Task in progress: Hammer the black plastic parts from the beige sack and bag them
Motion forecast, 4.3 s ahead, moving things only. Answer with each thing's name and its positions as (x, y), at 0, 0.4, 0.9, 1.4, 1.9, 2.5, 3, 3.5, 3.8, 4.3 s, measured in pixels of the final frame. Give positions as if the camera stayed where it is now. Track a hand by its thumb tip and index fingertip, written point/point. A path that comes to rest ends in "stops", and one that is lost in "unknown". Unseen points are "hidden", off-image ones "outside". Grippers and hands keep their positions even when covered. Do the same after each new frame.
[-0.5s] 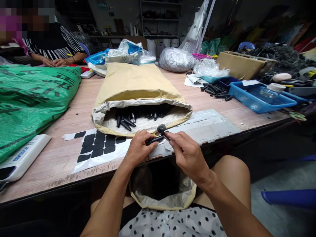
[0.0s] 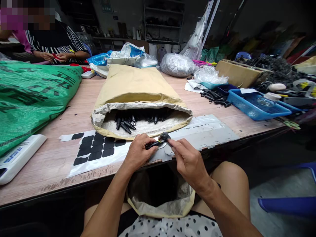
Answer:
small hammer with black handle: (186, 157) (194, 146) (196, 146) (196, 146) (195, 145) (195, 145) (194, 145) (178, 156) (185, 155) (196, 138)
black plastic part: (154, 144) (155, 144) (163, 150) hidden hidden hidden hidden hidden hidden hidden
black plastic part: (125, 128) (125, 128) (125, 128) (125, 128) (126, 129) (157, 140) (156, 141) (153, 142) (155, 141) (156, 142)
left hand: (156, 146)/(158, 143) (157, 146)/(157, 143) (165, 157)/(167, 151) unknown
right hand: (178, 149)/(168, 139) (184, 136)/(177, 129) (181, 136)/(178, 130) (181, 136)/(179, 129) (181, 136)/(178, 129) (181, 136)/(178, 129) (182, 135)/(178, 127) (170, 147)/(162, 137) (173, 146)/(166, 136) (183, 128)/(178, 124)

